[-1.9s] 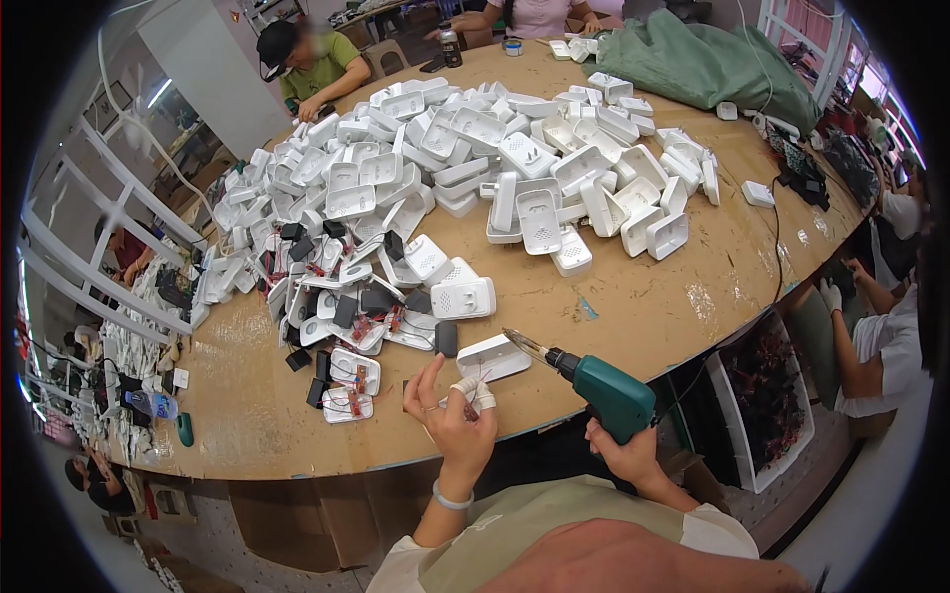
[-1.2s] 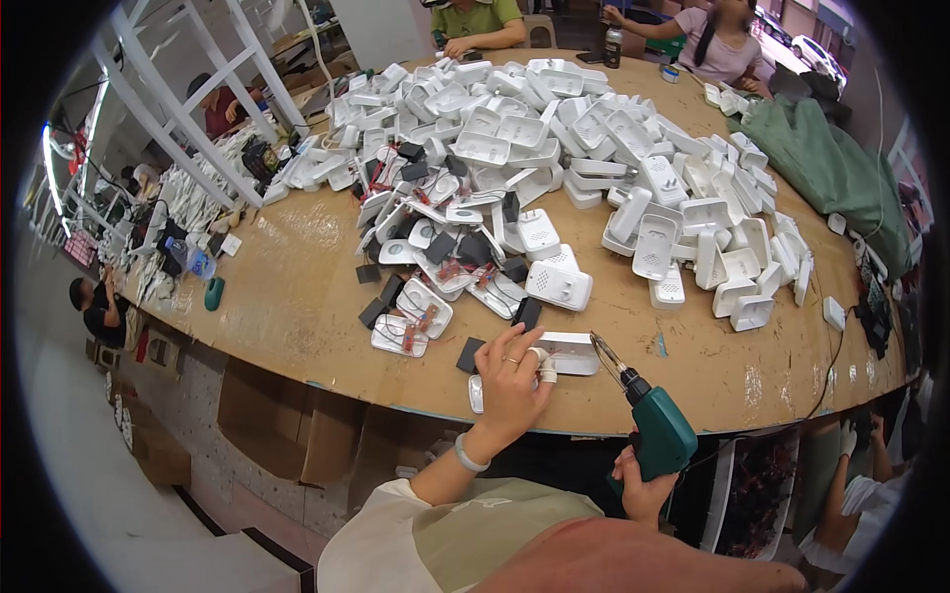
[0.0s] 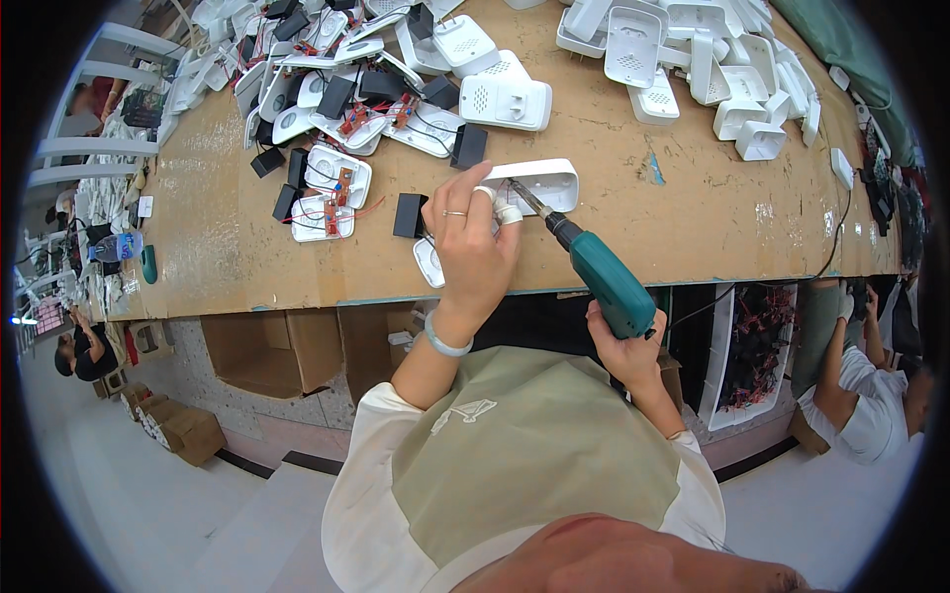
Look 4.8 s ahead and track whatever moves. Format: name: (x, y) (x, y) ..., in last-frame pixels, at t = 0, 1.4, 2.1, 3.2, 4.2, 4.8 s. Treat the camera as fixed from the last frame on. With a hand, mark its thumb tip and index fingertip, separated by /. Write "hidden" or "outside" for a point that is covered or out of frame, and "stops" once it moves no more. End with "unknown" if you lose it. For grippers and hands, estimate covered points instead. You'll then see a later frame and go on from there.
green soldering gun: (606, 279) (656, 300) (686, 275) (747, 282) (742, 281) (729, 279)
white plastic casing: (536, 187) (533, 192) (382, 332) hidden hidden hidden
white lid with circuit and black box: (427, 256) (427, 262) (377, 370) hidden hidden hidden
white plastic casing: (505, 102) (505, 102) (505, 102) (548, 180) (531, 158) (531, 158)
white lid with circuit and black box: (427, 129) (427, 129) (427, 129) (427, 129) (427, 129) (394, 175)
left hand: (499, 206)/(492, 197) (500, 210)/(492, 204) (374, 348)/(378, 347) (551, 186)/(565, 143) (357, 133)/(367, 114) (368, 192)/(361, 186)
right hand: (591, 310)/(598, 288) (617, 324)/(628, 320) (643, 298)/(658, 268) (703, 295)/(721, 272) (693, 294)/(713, 266) (680, 295)/(697, 264)

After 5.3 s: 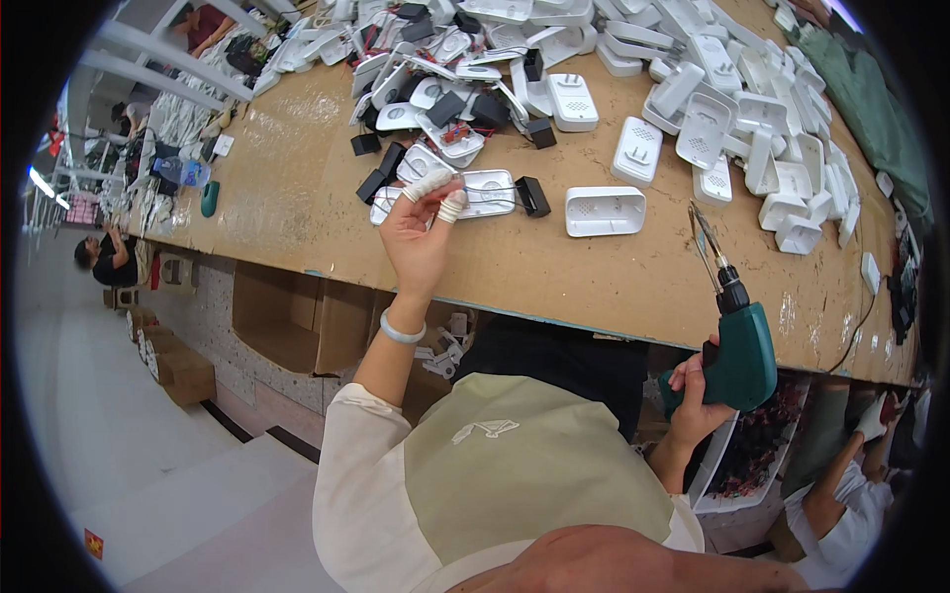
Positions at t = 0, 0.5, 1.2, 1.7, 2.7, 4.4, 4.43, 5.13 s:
green soldering gun: (741, 350) (717, 353) (713, 354) (700, 343) (696, 341) (662, 309) stops
white lid with circuit and black box: (482, 193) (485, 187) (433, 199) (493, 238) (573, 272) (592, 257) stops
left hand: (463, 199)/(442, 167) (469, 213)/(489, 183) (398, 179)/(400, 157) (577, 233)/(577, 225) (594, 251)/(594, 236) (589, 223)/(583, 215) stops
right hand: (692, 361)/(716, 334) (669, 367)/(691, 337) (663, 365)/(682, 342) (664, 358)/(666, 353) (660, 354)/(662, 355) (642, 333)/(657, 315) stops

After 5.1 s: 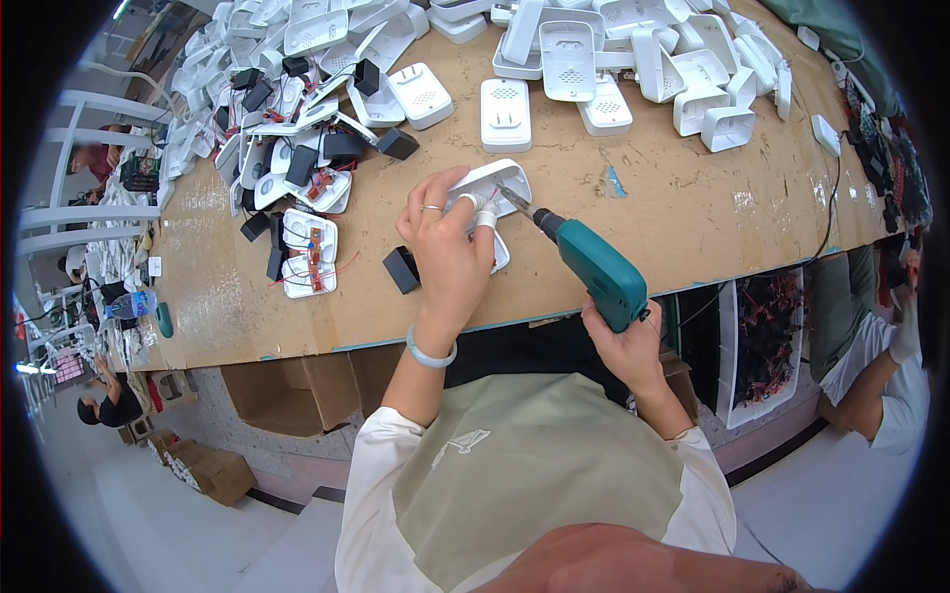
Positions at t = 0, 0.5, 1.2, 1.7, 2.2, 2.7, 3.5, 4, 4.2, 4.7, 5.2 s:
green soldering gun: (598, 270) (597, 271) (600, 273) (595, 272) (606, 276) (618, 287) (627, 293) (641, 290) (644, 290) (638, 300) (604, 276)
right hand: (586, 305)/(593, 282) (588, 306)/(595, 286) (589, 307)/(597, 286) (586, 308)/(595, 288) (591, 310)/(598, 286) (597, 319)/(605, 301) (602, 327)/(612, 309) (608, 322)/(613, 316) (614, 320)/(619, 305) (610, 327)/(613, 318) (586, 308)/(596, 290)

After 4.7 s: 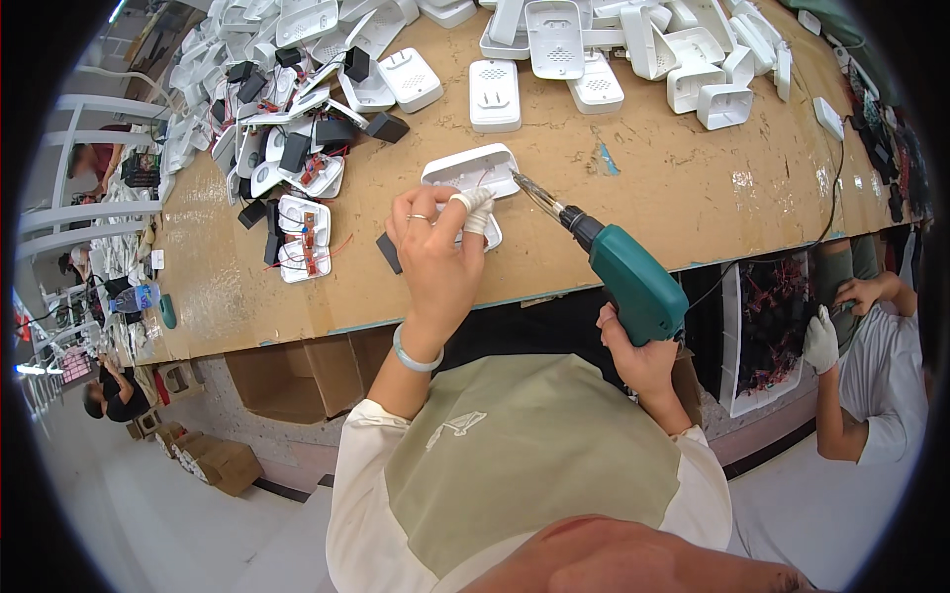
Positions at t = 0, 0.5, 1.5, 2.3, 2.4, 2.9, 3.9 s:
green soldering gun: (634, 280) (598, 256) (587, 254) (644, 275) (647, 275) (672, 274) (723, 249)
white plastic casing: (472, 172) (487, 171) (489, 172) (480, 179) (480, 188) (394, 366) hidden
white lid with circuit and black box: (488, 233) (488, 233) (488, 233) (485, 238) (485, 244) (390, 400) hidden
left hand: (478, 213)/(473, 203) (476, 185)/(469, 178) (477, 185)/(472, 177) (471, 200)/(463, 187) (468, 205)/(460, 191) (389, 370)/(392, 362) (523, 135)/(481, 89)
right hand: (605, 308)/(608, 298) (580, 288)/(590, 270) (577, 288)/(587, 263) (610, 305)/(615, 288) (612, 305)/(617, 287) (624, 306)/(637, 276) (673, 274)/(693, 242)

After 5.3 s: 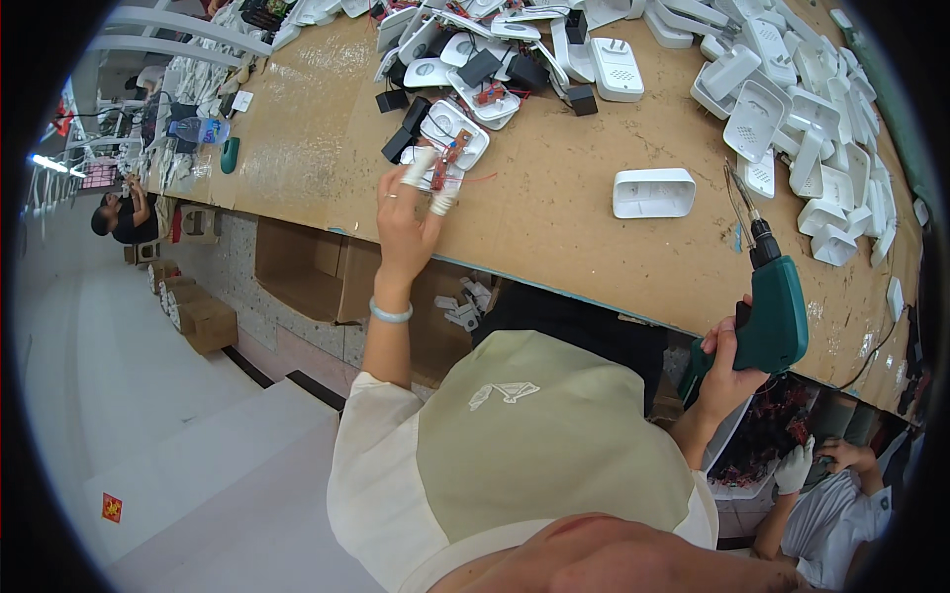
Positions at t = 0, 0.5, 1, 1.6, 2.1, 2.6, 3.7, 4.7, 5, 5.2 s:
green soldering gun: (775, 310) (775, 315) (761, 316) (694, 308) (684, 297) (684, 298) (708, 332) (690, 299) stops
white lid with circuit and black box: (430, 172) (424, 167) (531, 227) (548, 235) stops
left hand: (446, 189)/(431, 156) (453, 180)/(444, 148) (532, 215)/(529, 200) (596, 217)/(603, 202) (592, 216)/(604, 200) (594, 213)/(604, 198) (606, 217)/(601, 201) (615, 205)/(609, 192) stops
right hand: (728, 320)/(754, 297) (726, 323)/(749, 300) (713, 325)/(732, 305) (674, 332)/(689, 312) (666, 325)/(683, 299) (669, 325)/(685, 301) (675, 350)/(686, 336) (673, 324)/(691, 300) stops

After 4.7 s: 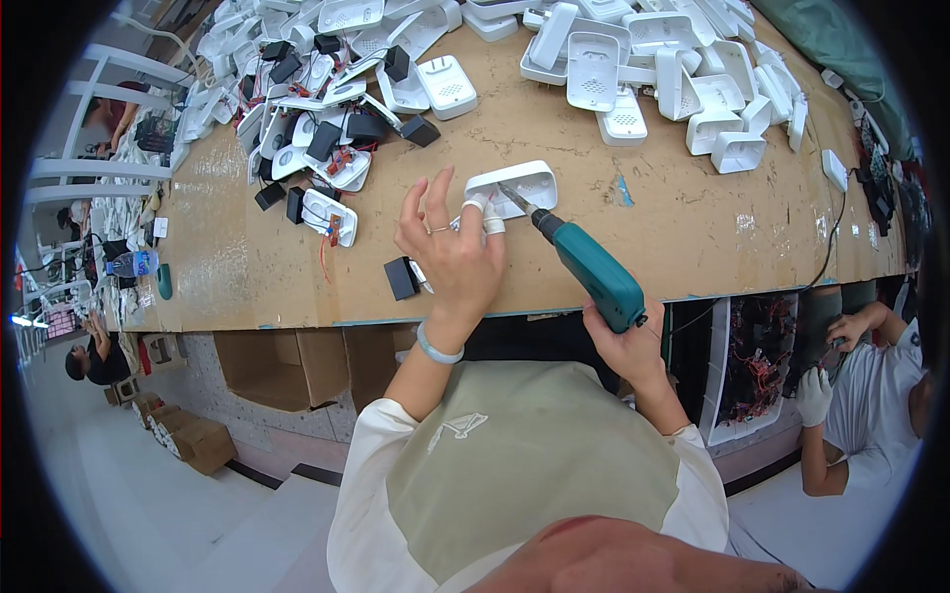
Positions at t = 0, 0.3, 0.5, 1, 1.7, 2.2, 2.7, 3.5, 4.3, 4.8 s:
green soldering gun: (597, 273) (592, 270) (591, 269) (593, 268) (590, 268) (591, 268) (592, 268) (663, 296) (642, 286) (700, 259)
white plastic casing: (512, 190) (515, 191) (516, 192) (516, 191) (516, 191) (516, 191) (517, 191) (502, 220) (425, 337) hidden
white lid with circuit and black box: (419, 274) (419, 274) (419, 274) (419, 274) (419, 274) (419, 274) (419, 274) (403, 291) (407, 358) hidden
right hand: (590, 304)/(597, 274) (587, 300)/(591, 269) (585, 302)/(591, 270) (587, 300)/(592, 271) (585, 302)/(591, 270) (587, 301)/(593, 270) (586, 303)/(593, 273) (624, 322)/(630, 313) (607, 315)/(612, 305) (651, 287)/(667, 259)

